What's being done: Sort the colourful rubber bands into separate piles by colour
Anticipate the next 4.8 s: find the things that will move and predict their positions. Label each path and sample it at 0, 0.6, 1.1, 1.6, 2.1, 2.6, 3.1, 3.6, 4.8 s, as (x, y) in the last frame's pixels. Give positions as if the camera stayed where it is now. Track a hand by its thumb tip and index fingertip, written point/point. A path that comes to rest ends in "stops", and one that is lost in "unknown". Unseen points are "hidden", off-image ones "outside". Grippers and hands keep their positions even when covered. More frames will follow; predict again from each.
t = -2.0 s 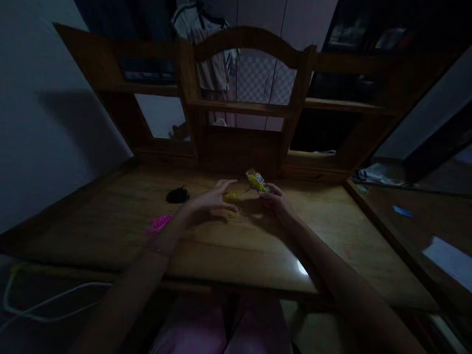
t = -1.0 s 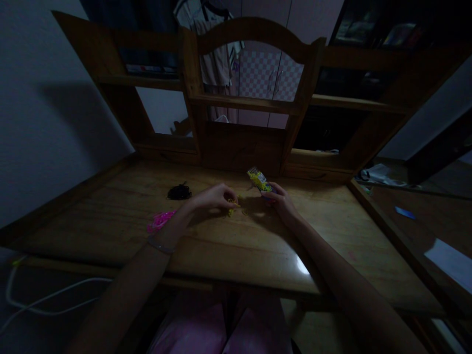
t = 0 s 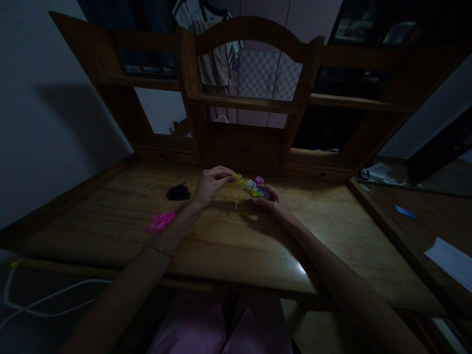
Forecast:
yellow rubber bands: (240, 181) (241, 183) (240, 190) (246, 185) (252, 179) (252, 178) (253, 179) (253, 179) (239, 187)
left hand: (237, 178)/(237, 177) (236, 179)/(239, 177) (240, 183)/(233, 176) (239, 179)/(240, 178) (230, 199)/(236, 192) (230, 196)/(234, 198) (239, 199)/(243, 201) (246, 207)/(247, 210) (234, 184)/(237, 179)

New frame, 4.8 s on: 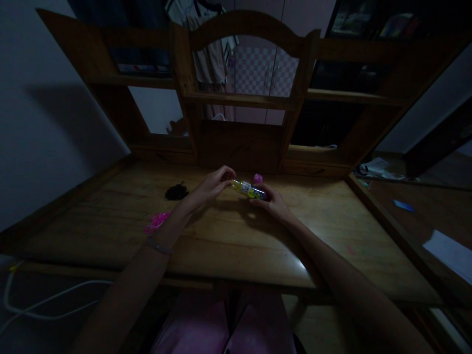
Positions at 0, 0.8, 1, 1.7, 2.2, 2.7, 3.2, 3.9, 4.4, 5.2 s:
yellow rubber bands: (238, 185) (243, 182) (244, 186) (246, 193) (246, 186) (251, 189) (252, 185) (255, 186) (250, 193) (250, 195)
left hand: (233, 182)/(236, 177) (232, 178)/(240, 171) (236, 182)/(242, 173) (240, 189)/(242, 186) (233, 176)/(240, 174) (241, 181)/(247, 168) (216, 168)/(221, 167) (220, 203)/(219, 203) (229, 182)/(228, 179) (221, 170)/(227, 159)
right hand: (252, 201)/(252, 187) (254, 199)/(253, 186) (254, 200)/(253, 187) (253, 205)/(250, 190) (255, 200)/(254, 186) (257, 199)/(254, 187) (259, 196)/(256, 185) (260, 195)/(257, 185) (254, 205)/(251, 191) (253, 206)/(250, 194)

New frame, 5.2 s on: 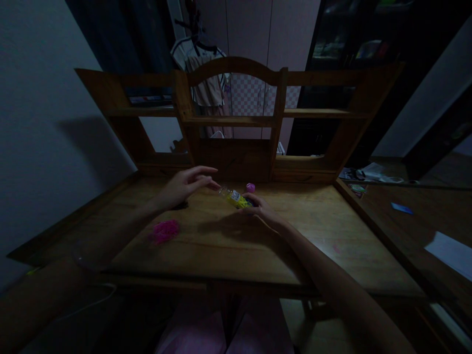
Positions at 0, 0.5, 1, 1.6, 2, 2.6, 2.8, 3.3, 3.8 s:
clear plastic tube: (236, 199) (230, 207) (201, 227) (181, 227) (185, 221) (188, 214) (188, 214) (187, 212) (188, 216)
yellow rubber bands: (239, 201) (233, 209) (206, 226) (185, 227) (188, 222) (192, 218) (192, 217) (192, 216) (194, 219)
pink rubber bands: (164, 231) (164, 231) (155, 233) (149, 230) (147, 221) (160, 210) (160, 209) (162, 209) (166, 213)
left hand: (211, 179)/(217, 170) (157, 246)/(175, 216) (158, 244)/(168, 215) (165, 235)/(170, 226) (164, 217)/(168, 215) (164, 208)/(167, 207) (158, 210)/(167, 206) (170, 205)/(169, 198) (182, 212)/(185, 198)
right hand: (242, 209)/(239, 199) (235, 219)/(233, 208) (210, 235)/(206, 222) (189, 236)/(187, 224) (189, 232)/(188, 217) (189, 226)/(189, 214) (190, 224)/(189, 214) (190, 222)/(189, 213) (187, 227)/(188, 212)

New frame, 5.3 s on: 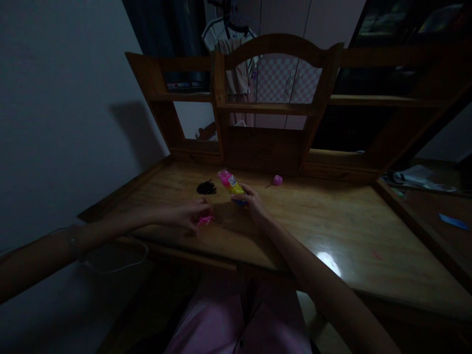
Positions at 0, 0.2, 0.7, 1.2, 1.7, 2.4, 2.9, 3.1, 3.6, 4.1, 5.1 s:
pink rubber bands: (225, 178) (229, 175) (231, 174) (222, 181) (216, 187) (222, 182) (221, 180) (235, 171) (230, 180) stops

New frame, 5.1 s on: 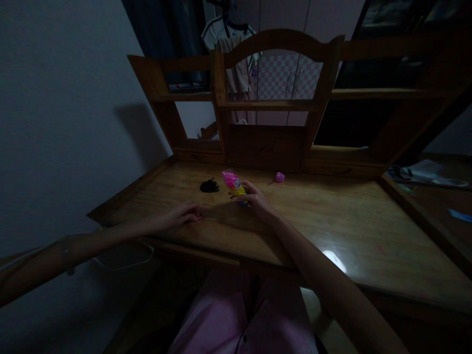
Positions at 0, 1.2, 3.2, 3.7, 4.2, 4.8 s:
pink rubber bands: (230, 180) (225, 184) (232, 181) (233, 187) (233, 195) (238, 190)
black rubber bands: (209, 186) (209, 186) (209, 186) (213, 188) (215, 191) (224, 182)
left hand: (200, 218)/(205, 214) (210, 176)/(210, 177) (204, 179)/(204, 171) unknown

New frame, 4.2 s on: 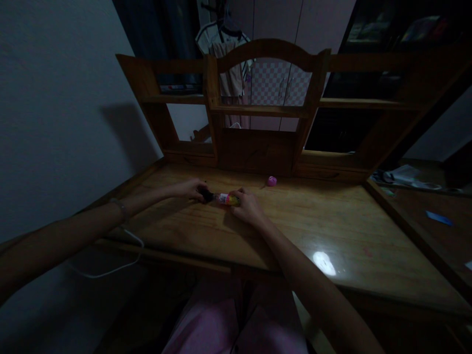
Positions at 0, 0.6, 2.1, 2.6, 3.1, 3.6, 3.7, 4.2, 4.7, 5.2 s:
clear plastic tube: (226, 200) (230, 193) (232, 186) (228, 190) (225, 196) (229, 192) (228, 189) (230, 188) (227, 197) (243, 182)
yellow rubber bands: (234, 201) (236, 196) (240, 192) (236, 195) (236, 200) (236, 198) (237, 196) (238, 194) (236, 201) (247, 191)
pink rubber bands: (225, 200) (230, 194) (232, 187) (229, 191) (229, 197) (232, 195) (231, 192) (233, 191) (230, 198) (244, 186)
black rubber bands: (206, 196) (214, 187) (221, 177) (215, 181) (212, 190) (219, 186) (217, 182) (219, 179) (217, 192) (237, 174)
left hand: (207, 201)/(209, 196) (210, 189)/(214, 182) (216, 176)/(218, 172) (212, 179)/(213, 169) (217, 197)/(228, 177) (220, 191)/(233, 183) (215, 185)/(229, 177) (209, 177)/(216, 175) (218, 194)/(216, 192) (225, 184)/(225, 186)
right hand: (233, 207)/(229, 195) (233, 202)/(232, 190) (236, 195)/(234, 184) (232, 198)/(230, 187) (226, 205)/(224, 192) (229, 201)/(228, 189) (229, 200)/(228, 188) (231, 197)/(229, 186) (228, 204)/(226, 193) (244, 188)/(243, 181)

